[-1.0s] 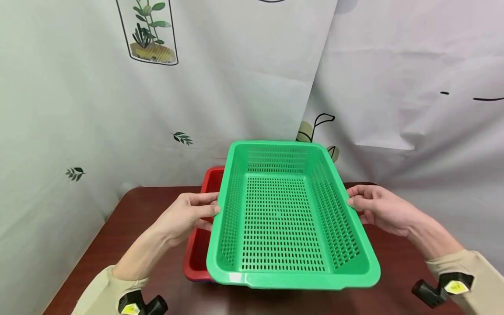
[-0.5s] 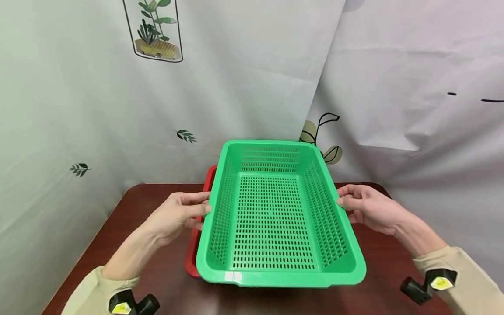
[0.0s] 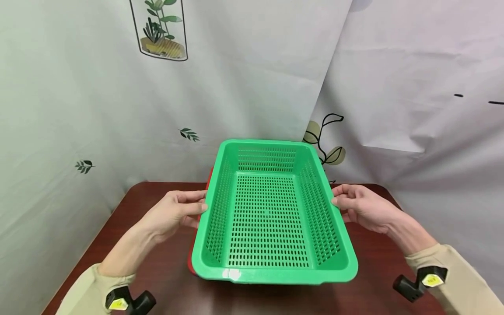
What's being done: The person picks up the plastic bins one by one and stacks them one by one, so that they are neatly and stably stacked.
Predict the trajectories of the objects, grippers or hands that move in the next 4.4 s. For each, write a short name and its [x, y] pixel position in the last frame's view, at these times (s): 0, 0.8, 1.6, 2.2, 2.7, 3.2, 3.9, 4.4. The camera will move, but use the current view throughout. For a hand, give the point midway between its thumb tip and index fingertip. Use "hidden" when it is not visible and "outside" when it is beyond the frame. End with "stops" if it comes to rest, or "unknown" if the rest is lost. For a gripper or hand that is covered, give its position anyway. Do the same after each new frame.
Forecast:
green plastic basket: [269, 211] [269, 211] [264, 210] [264, 210] [263, 211] [262, 214] [261, 216] [260, 218]
right hand: [327, 203] [327, 201] [321, 200] [321, 199] [319, 201] [315, 204] [312, 206] [310, 208]

